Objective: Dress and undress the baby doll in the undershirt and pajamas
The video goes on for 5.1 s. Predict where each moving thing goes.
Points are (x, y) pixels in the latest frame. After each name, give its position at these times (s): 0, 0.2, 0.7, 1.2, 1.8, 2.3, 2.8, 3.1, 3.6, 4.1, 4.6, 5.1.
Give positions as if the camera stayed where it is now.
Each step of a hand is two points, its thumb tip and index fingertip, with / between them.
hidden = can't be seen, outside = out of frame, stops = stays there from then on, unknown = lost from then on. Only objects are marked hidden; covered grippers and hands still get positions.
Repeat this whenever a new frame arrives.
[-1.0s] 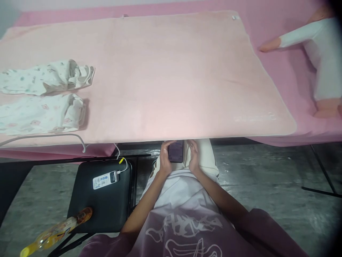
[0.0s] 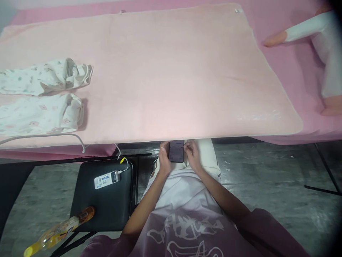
left hand: (161, 148)/(170, 142) (161, 148)/(170, 142) (161, 146)/(165, 140) (162, 145)/(169, 140) (169, 152)/(168, 142) (185, 162)/(169, 143) (183, 161)/(170, 143) stops
right hand: (185, 146)/(186, 140) (185, 146)/(185, 141) (185, 146)/(184, 140) (184, 146)/(183, 140) (189, 145)/(186, 140) (190, 144)/(189, 140) (196, 140)/(192, 135) (196, 141)/(194, 138) (187, 143)/(187, 146) (183, 144)/(187, 151) stops

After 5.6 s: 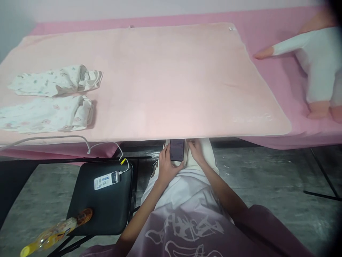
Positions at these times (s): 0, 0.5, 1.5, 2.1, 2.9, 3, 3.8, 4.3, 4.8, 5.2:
right hand: (188, 139)/(187, 142) (181, 148)/(184, 141) (171, 134)/(175, 127) (183, 156)/(186, 141) (181, 160)/(183, 142) (181, 161)/(183, 142) (181, 160)/(184, 142) (181, 160)/(184, 142) (180, 159)/(184, 141) (177, 160)/(176, 145)

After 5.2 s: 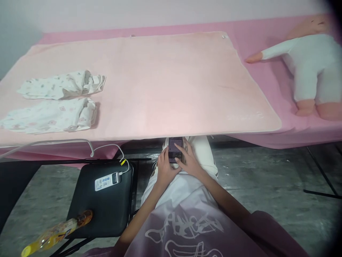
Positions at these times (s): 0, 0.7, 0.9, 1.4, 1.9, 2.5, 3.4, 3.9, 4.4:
right hand: (176, 158)/(175, 144) (181, 158)/(173, 146) (182, 158)/(173, 146) (177, 158)/(175, 144) (183, 150)/(182, 138) (182, 145)/(182, 137) (180, 142)/(183, 139) (171, 140)/(177, 135) (179, 139)/(180, 142)

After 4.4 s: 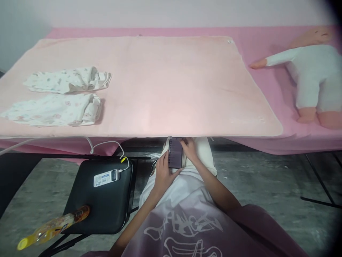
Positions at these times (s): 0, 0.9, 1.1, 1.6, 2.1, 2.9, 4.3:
white baby undershirt with green print: (75, 79) (75, 79) (75, 79) (75, 79) (75, 79) (76, 79) (227, 7)
left hand: (181, 168)/(169, 150) (182, 165)/(169, 148) (182, 164)/(168, 146) (170, 161)/(165, 150) (145, 152)/(147, 153) (79, 63)/(78, 83) unknown
right hand: (181, 139)/(181, 142) (182, 137)/(181, 141) (184, 139)/(183, 140) (217, 156)/(215, 155) (211, 161)/(211, 164) (198, 158)/(202, 166) outside/(223, 1)

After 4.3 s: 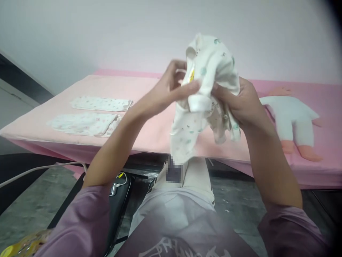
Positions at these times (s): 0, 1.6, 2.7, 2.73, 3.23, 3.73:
white baby undershirt with green print: (206, 93) (188, 110) (188, 107) stops
left hand: (201, 84)/(197, 78) (167, 95)/(162, 94) (179, 96)/(182, 97) (180, 96)/(183, 96) (169, 90)/(170, 91) (180, 96)/(181, 97)
right hand: (212, 82)/(207, 86) (216, 102)/(217, 101) (186, 116)/(192, 117) (186, 116)/(192, 118) (163, 114)/(159, 114) (184, 122)/(179, 115)

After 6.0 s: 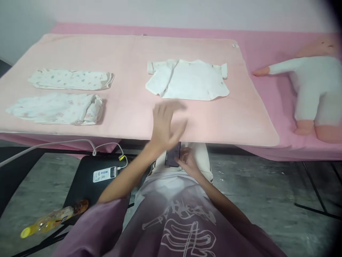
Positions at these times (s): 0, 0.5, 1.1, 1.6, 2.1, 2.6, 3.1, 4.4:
left hand: (182, 122)/(178, 116) (161, 148)/(163, 146) (169, 138)/(169, 142) (169, 138)/(170, 139) (172, 139)/(170, 140) (168, 151)/(167, 145) (169, 153)/(168, 146) (172, 159)/(167, 147)
right hand: (175, 158)/(183, 151) (177, 155)/(181, 150) (172, 162)/(181, 150) (179, 155)/(181, 150) (179, 154)/(181, 151) (180, 151)/(182, 149) (178, 154)/(181, 149) (175, 157)/(181, 150)

